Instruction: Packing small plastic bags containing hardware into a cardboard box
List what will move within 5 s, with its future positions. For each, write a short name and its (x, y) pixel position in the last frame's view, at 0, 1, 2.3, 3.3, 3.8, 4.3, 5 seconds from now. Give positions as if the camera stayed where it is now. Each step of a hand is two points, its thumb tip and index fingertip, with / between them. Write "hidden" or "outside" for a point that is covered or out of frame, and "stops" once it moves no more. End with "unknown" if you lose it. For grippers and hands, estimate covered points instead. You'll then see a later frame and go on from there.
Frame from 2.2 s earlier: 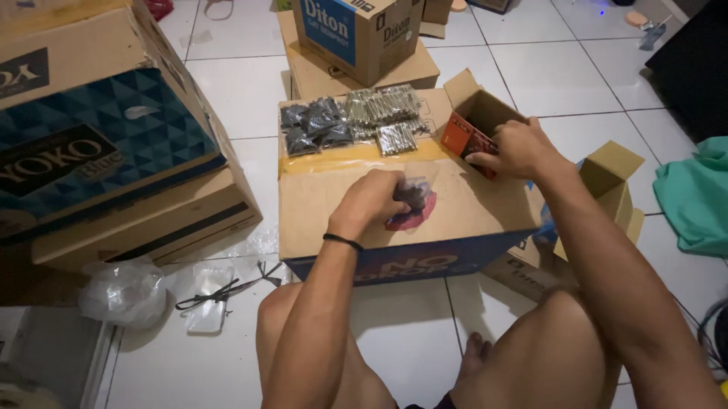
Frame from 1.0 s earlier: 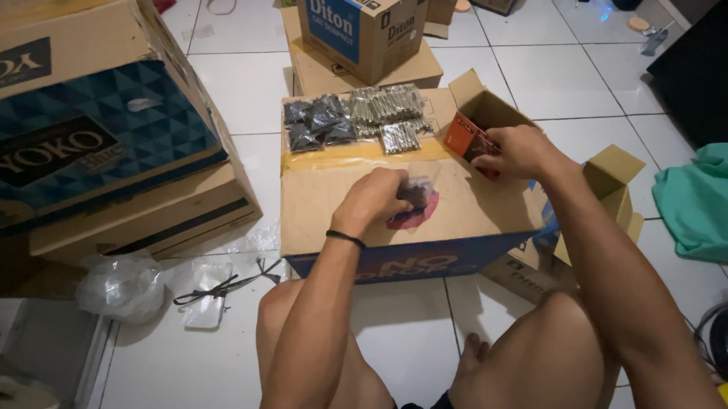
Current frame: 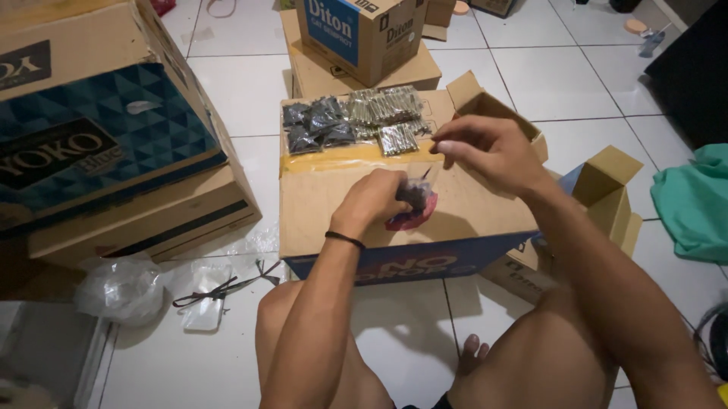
right hand: (439, 147)/(434, 135) (471, 162)/(494, 165) (475, 169)/(500, 172) (476, 155)/(483, 145) (438, 148)/(444, 126) (464, 148)/(487, 137) (465, 163)/(488, 162)

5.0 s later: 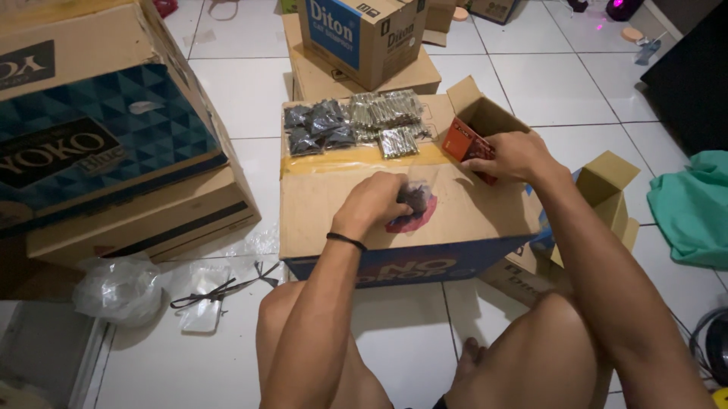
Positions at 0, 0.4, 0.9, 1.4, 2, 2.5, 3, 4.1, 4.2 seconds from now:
right hand: (466, 166)/(489, 165) (470, 171)/(490, 167) (471, 164)/(491, 161) (453, 139)/(460, 125) (426, 168)/(427, 158) (466, 127)/(483, 135) (468, 136)/(482, 162) (467, 162)/(489, 169) (469, 162)/(488, 168)

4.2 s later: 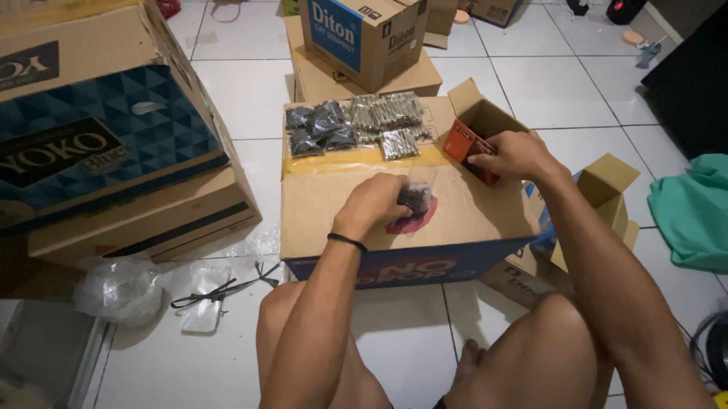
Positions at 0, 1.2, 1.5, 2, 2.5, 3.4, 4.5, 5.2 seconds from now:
right hand: (469, 163)/(488, 170) (455, 129)/(462, 122) (459, 128)/(462, 123) (467, 168)/(495, 172) (470, 169)/(492, 167) (476, 156)/(485, 148) (463, 167)/(494, 165) (471, 165)/(495, 167)

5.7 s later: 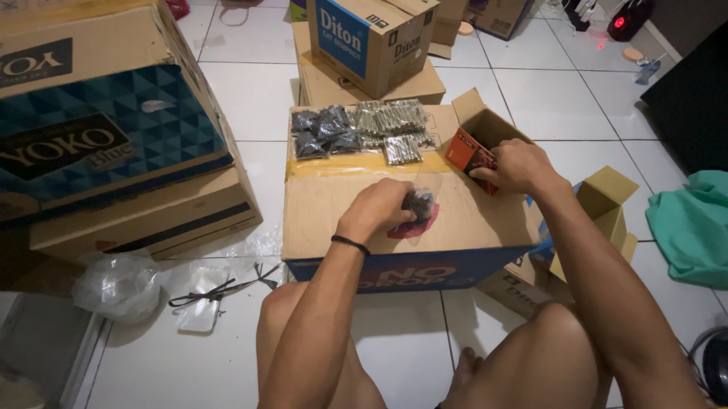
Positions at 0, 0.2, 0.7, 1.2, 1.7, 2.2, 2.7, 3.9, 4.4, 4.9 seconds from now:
right hand: (477, 174)/(498, 173) (476, 174)/(497, 174) (474, 177)/(499, 177) (474, 176)/(501, 179) (472, 172)/(502, 179) (478, 139)/(489, 146) (434, 184)/(440, 180) (465, 170)/(499, 173) (472, 181)/(499, 178) (478, 180)/(502, 179)

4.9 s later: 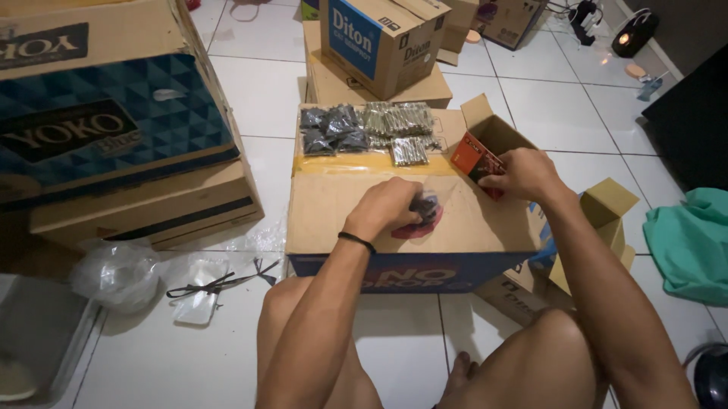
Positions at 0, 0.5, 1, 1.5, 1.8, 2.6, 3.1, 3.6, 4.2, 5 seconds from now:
small clear plastic bag of black screws: (424, 207) (424, 207) (426, 205) (428, 201) (425, 203) (369, 169) (381, 189) (420, 205) (427, 209) (424, 210)
left hand: (418, 220)/(417, 201) (419, 220)/(419, 200) (419, 219)/(419, 199) (417, 221)/(417, 200) (415, 220)/(414, 202) (366, 184)/(362, 172) (376, 207)/(373, 191) (412, 220)/(411, 204) (423, 228)/(421, 211) (421, 227)/(420, 211)
right hand: (482, 184)/(506, 185) (483, 161)/(496, 161) (458, 160)/(466, 156) (433, 208)/(420, 193) (443, 192)/(440, 186) (411, 191)/(397, 172) (405, 192)/(408, 191) (449, 162)/(445, 153) (442, 199)/(443, 194) (470, 173)/(500, 185)

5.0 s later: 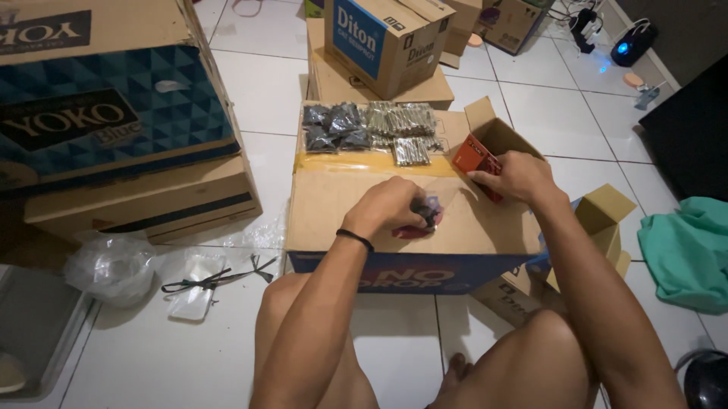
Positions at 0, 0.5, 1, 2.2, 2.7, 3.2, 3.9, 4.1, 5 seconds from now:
right hand: (472, 176)/(501, 189) (474, 182)/(505, 190) (479, 181)/(500, 184) (482, 184)/(500, 185) (481, 185)/(501, 187) (482, 188)/(504, 189) (482, 185)/(502, 183) (483, 185)/(503, 185) (493, 175)/(500, 164)

